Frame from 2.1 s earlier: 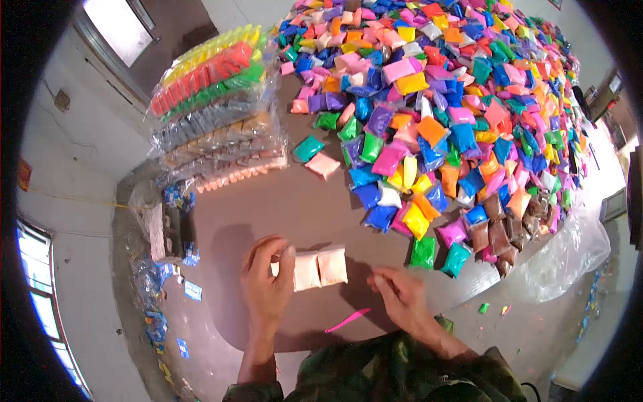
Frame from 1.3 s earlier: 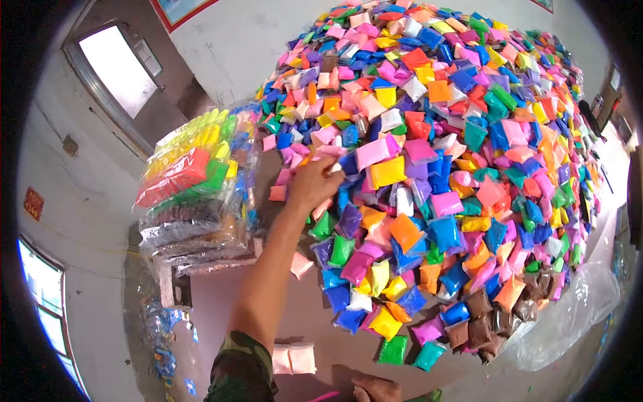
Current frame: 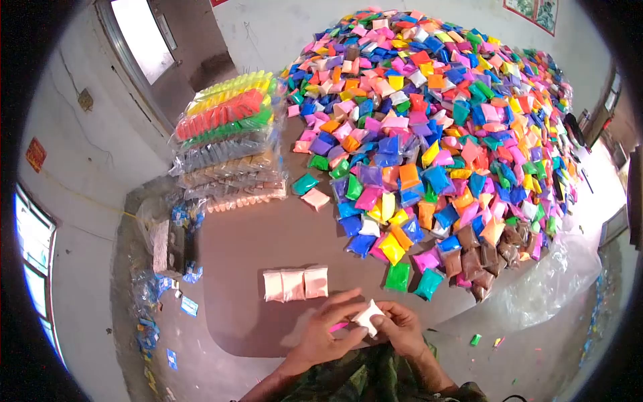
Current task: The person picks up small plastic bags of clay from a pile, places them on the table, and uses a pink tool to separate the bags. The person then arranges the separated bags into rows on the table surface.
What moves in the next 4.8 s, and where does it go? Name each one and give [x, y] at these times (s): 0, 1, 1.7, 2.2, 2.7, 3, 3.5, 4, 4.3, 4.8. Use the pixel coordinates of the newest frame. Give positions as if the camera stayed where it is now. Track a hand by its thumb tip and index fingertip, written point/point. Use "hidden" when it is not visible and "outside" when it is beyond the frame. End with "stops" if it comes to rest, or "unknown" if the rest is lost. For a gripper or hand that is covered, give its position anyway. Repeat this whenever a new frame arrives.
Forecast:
pale peach clay bag: [369, 318] [355, 329] [363, 320] [363, 317] [367, 320] [364, 323] [358, 322] [337, 324] [305, 323] [276, 316]
left hand: [361, 326]/[362, 304] [353, 327]/[351, 317] [352, 325]/[348, 318] [356, 330]/[351, 324] [357, 332]/[353, 327] [352, 329]/[350, 323] [352, 333]/[347, 330] [338, 335]/[331, 324] [304, 334]/[299, 325] [271, 318]/[266, 316]
right hand: [375, 318]/[370, 307] [355, 333]/[350, 319] [362, 329]/[357, 317] [364, 329]/[360, 313] [363, 328]/[360, 323] [362, 328]/[358, 322] [361, 326]/[360, 315] [344, 323]/[345, 314] [335, 324]/[334, 315] [338, 327]/[338, 320]

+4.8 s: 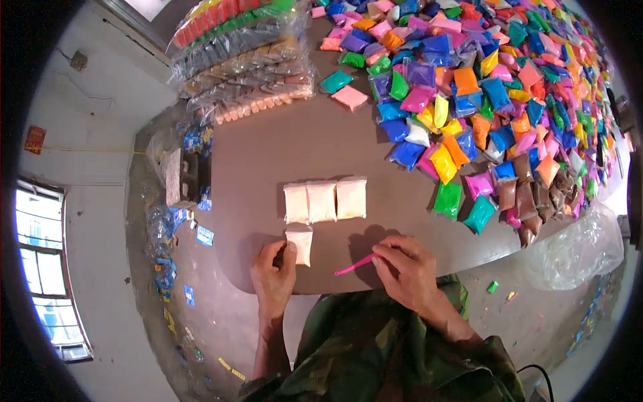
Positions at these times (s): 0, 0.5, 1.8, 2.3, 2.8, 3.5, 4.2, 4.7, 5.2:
pale peach clay bag: hidden hidden hidden hidden [446, 18] [433, 220] [433, 245] [417, 255] [410, 265]

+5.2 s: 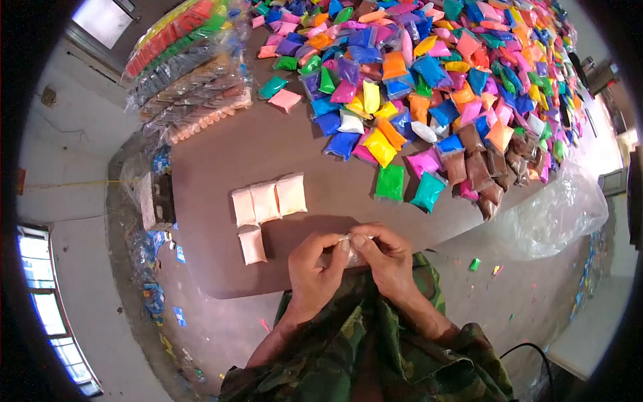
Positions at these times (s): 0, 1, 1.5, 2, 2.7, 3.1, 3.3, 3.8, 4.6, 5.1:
pale peach clay bag: [352, 251] [348, 250] [350, 238] [367, 231] [349, 240] [350, 241] [343, 246] [273, 244] stops
left hand: [345, 244]/[339, 238] [340, 242]/[337, 237] [358, 253]/[346, 245] [353, 259]/[347, 249] [349, 247]/[345, 240] [351, 256]/[344, 244] [342, 261]/[336, 248] [275, 254]/[264, 249] [254, 254]/[245, 243] [245, 253]/[233, 240]
right hand: [357, 240]/[351, 232] [356, 244]/[351, 242] [362, 235]/[357, 226] [384, 222]/[375, 219] [364, 231]/[357, 229] [367, 229]/[358, 230] [358, 234]/[351, 236] [362, 227]/[356, 232] [357, 234]/[357, 237] [356, 237]/[357, 240]

